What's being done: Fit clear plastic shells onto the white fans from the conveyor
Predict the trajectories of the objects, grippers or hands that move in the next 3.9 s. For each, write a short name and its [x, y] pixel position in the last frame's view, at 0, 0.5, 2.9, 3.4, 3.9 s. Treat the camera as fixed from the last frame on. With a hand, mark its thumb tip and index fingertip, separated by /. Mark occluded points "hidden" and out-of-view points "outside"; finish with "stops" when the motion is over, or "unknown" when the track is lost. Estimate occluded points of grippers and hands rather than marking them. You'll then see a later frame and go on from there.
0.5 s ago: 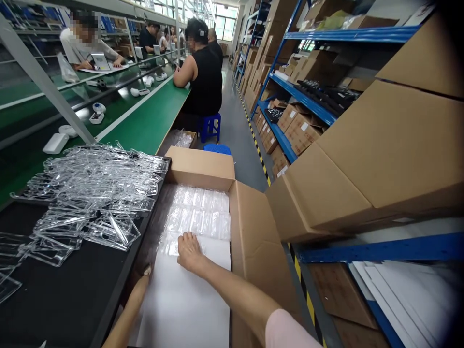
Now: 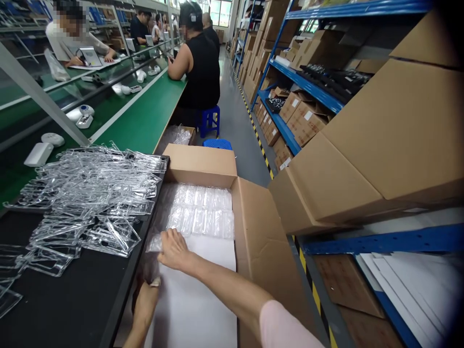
small bunch of clear shells: [153, 259] [156, 309] hidden hidden hidden
left hand: [157, 275]/[150, 272] [155, 312]/[157, 303] [174, 210]/[171, 211] [178, 209]/[172, 213] [194, 212]/[179, 214]
right hand: [162, 255]/[164, 242] [184, 263]/[179, 250] [222, 230]/[212, 218] [210, 230]/[199, 208] [215, 220]/[225, 217]

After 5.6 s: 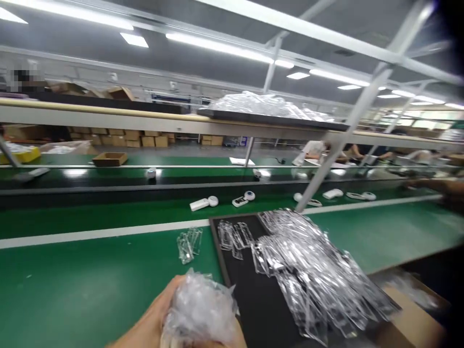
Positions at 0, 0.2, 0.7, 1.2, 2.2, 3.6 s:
bundle of wrapped clear shells: [201, 309] [121, 285] [96, 267] [105, 267] [93, 259] [85, 248]
left hand: [189, 341]/[194, 280] [112, 280]/[121, 259] [54, 271]/[86, 260] [111, 232]/[116, 227] [91, 234]/[96, 239] [60, 259]/[68, 260]

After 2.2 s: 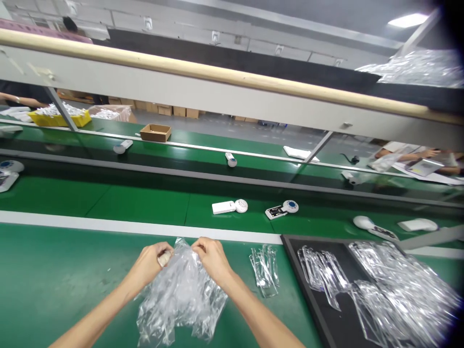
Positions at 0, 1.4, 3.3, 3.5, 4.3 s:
left hand: [171, 255]/[174, 258] [157, 312]/[162, 305] [177, 265]/[182, 267] unknown
right hand: [197, 248]/[191, 252] [161, 324]/[148, 323] [205, 251]/[205, 246] [210, 245]/[207, 248] [214, 278]/[208, 287]

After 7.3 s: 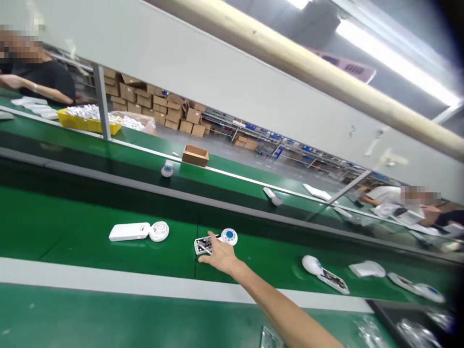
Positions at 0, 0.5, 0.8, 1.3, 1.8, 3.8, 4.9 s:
white handheld fan: [139, 231] [124, 229] [155, 249] [264, 323] [294, 330] [233, 268] [233, 268]
white handheld fan: [216, 242] [201, 277] [201, 301] outside stops
white handheld fan: [325, 275] [325, 275] [325, 275] [325, 275] [325, 275] [325, 275] [262, 291]
clear plastic shell: [270, 338] [270, 338] [270, 338] [231, 312] [257, 324] [252, 283] [252, 283]
clear plastic shell: hidden hidden hidden hidden hidden outside [298, 318]
right hand: [204, 254]/[211, 233] [210, 291]/[200, 266] unknown

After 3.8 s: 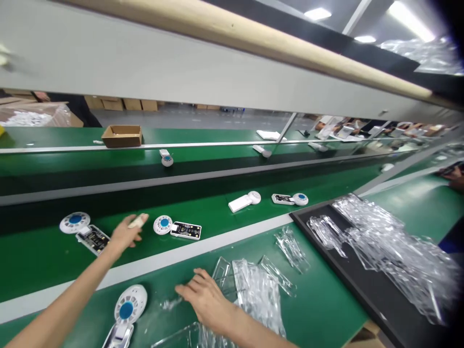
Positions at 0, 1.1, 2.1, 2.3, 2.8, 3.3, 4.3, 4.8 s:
white handheld fan: [125, 317] [125, 317] [125, 317] [116, 335] [122, 326] [119, 319] [113, 290] outside
white handheld fan: [177, 228] [140, 261] [85, 246] [76, 243] stops
clear plastic shell: [172, 303] [162, 272] [100, 250] [91, 247] stops
clear plastic shell: [222, 274] [222, 274] [219, 289] [207, 294] [185, 309] [170, 323] [127, 299] [116, 335]
right hand: [193, 297]/[176, 289] [164, 282]/[162, 250] [227, 278]/[214, 274] [223, 280]/[215, 280] [222, 324]/[182, 288] [176, 344]/[163, 302] [134, 327]/[122, 287] [149, 273]/[134, 306]

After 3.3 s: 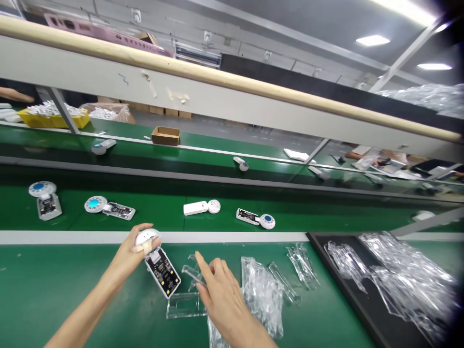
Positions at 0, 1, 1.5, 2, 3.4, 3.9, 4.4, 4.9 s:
white handheld fan: [158, 261] [160, 237] [138, 270] [106, 199] [66, 194] [66, 194] hidden hidden
white handheld fan: [202, 207] [202, 207] [202, 207] [202, 207] [163, 230] [153, 256] [115, 194] [76, 205]
white handheld fan: [256, 218] [256, 218] [256, 218] [256, 218] [256, 218] [256, 218] [256, 218] [154, 219]
clear plastic shell: [194, 273] [169, 246] [162, 263] [110, 207] [67, 200] [67, 200] hidden hidden
clear plastic shell: hidden hidden hidden [176, 253] [178, 241] [181, 241] [123, 201] [82, 209]
clear plastic shell: [186, 305] [186, 305] [186, 305] [186, 305] [186, 305] [186, 305] [184, 310] [169, 289]
left hand: [160, 235]/[152, 226] [155, 230]/[150, 216] [161, 256]/[156, 245] [128, 190]/[108, 185] [176, 230]/[179, 224] [180, 247]/[173, 233] [135, 192]/[114, 184] [156, 229]/[165, 216]
right hand: [199, 285]/[193, 254] [171, 265]/[170, 235] [186, 233]/[172, 252] [179, 270]/[180, 259] [174, 250]/[179, 225] [204, 224]/[187, 238] [175, 340]/[177, 297] [167, 308]/[176, 272]

